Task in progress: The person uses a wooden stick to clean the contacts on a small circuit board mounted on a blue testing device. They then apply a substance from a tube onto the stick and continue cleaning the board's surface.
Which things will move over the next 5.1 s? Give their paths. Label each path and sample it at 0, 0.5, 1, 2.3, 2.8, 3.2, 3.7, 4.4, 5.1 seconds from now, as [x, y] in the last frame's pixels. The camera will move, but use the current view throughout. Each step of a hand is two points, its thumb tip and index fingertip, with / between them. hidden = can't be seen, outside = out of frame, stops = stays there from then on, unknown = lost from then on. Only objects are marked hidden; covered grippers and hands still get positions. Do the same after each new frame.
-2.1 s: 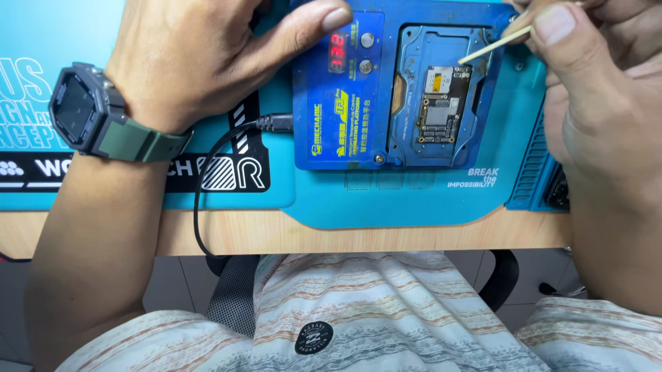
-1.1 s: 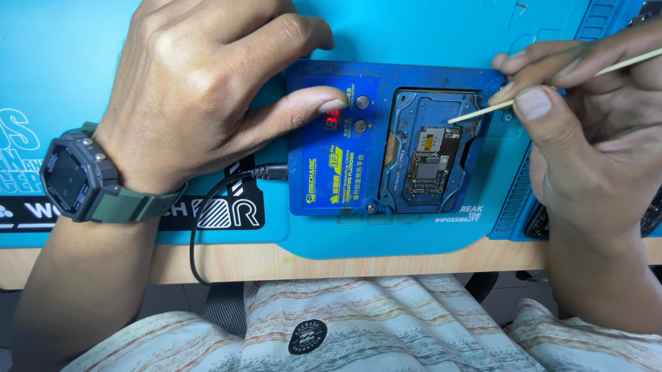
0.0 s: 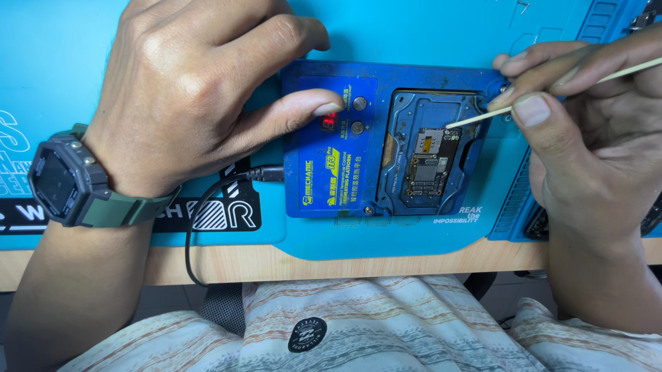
right hand: [527, 96]/[564, 89] [525, 96]/[565, 89] [524, 94]/[565, 87] [540, 92]/[576, 83] stops

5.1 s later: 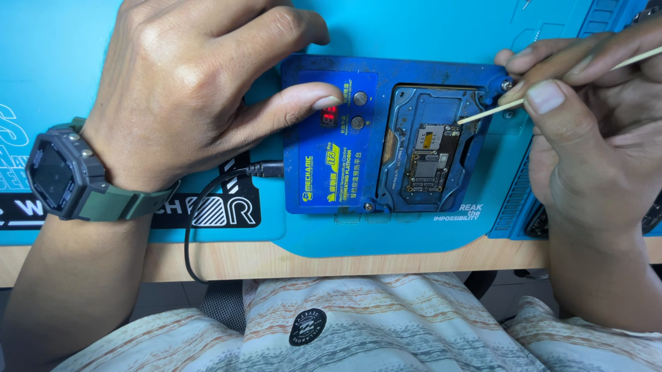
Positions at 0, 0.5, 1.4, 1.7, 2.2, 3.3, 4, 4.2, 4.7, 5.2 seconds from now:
thin wooden stick: [564, 85] [563, 85] [595, 70] [598, 74] [592, 75] [589, 76] [589, 76] [588, 77] [571, 78] [557, 82]
left hand: [334, 92]/[302, 45] [335, 92]/[301, 44] [333, 95]/[313, 34] [330, 97]/[311, 34] [332, 97]/[308, 35] [329, 95]/[307, 35] [329, 97]/[307, 33] [331, 98]/[305, 35] [332, 95]/[303, 38] [331, 90]/[301, 41]
right hand: [539, 85]/[577, 75] [537, 86]/[577, 76] [537, 89]/[580, 68] [526, 93]/[569, 69] [525, 95]/[567, 71] [540, 85]/[583, 75] [540, 91]/[584, 76] [546, 80]/[588, 70] [550, 77]/[584, 68] [554, 81]/[578, 66]

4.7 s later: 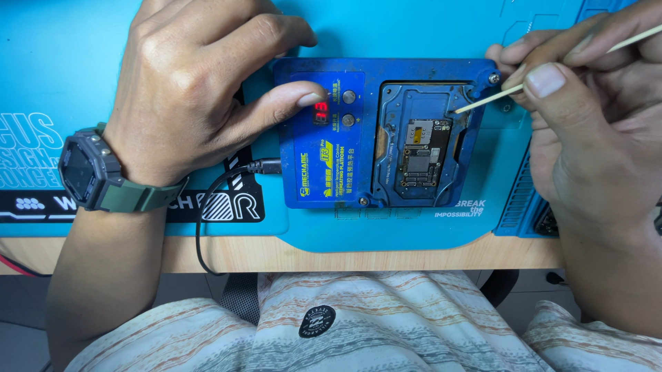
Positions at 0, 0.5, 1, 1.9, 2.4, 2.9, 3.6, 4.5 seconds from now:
thin wooden stick: [564, 68] [550, 73] [536, 85] [536, 82] [534, 78] [538, 75] stops
left hand: [320, 95]/[295, 44] [318, 90]/[292, 46] [324, 91]/[288, 48] [327, 109]/[298, 43] unknown
right hand: [542, 69]/[576, 58] [547, 73]/[570, 56] [546, 76]/[544, 69] [551, 74]/[568, 65] [550, 67]/[563, 62] [552, 65]/[567, 50] [552, 62]/[569, 48] [551, 62]/[575, 45]

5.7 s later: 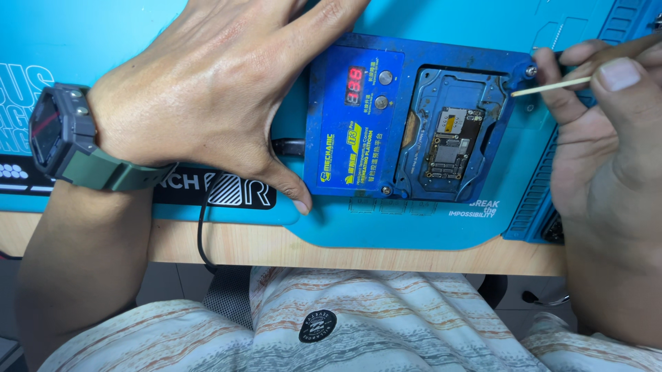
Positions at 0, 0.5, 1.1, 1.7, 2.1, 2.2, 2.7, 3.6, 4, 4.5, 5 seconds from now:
left hand: [303, 227]/outside [320, 233]/outside [320, 235]/outside [316, 233]/outside [318, 234]/outside [314, 230]/outside [317, 232]/outside stops
right hand: [601, 74]/[617, 70] [571, 82]/[595, 74] [566, 84]/[595, 74] [566, 84]/[594, 76] [565, 84]/[585, 77] [566, 84]/[580, 78] [566, 84]/[582, 77] [565, 84]/[577, 78] [565, 84]/[579, 78] [566, 83]/[580, 77] [565, 84]/[586, 75]

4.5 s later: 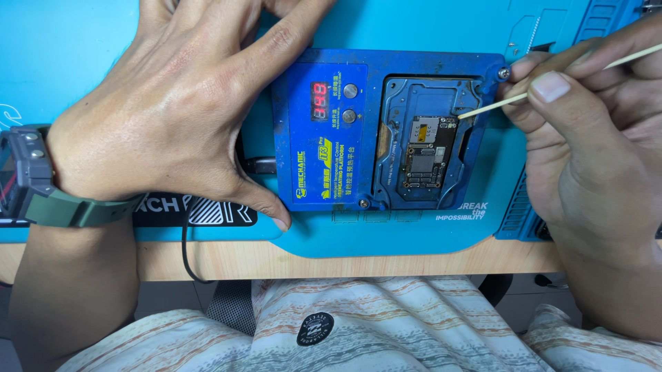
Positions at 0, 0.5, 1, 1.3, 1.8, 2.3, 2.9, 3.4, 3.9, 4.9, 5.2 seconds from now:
right hand: [545, 81]/[559, 75] [545, 82]/[565, 72] [545, 81]/[563, 73] [545, 80]/[563, 72] [546, 81]/[563, 72] [543, 79]/[572, 68] stops

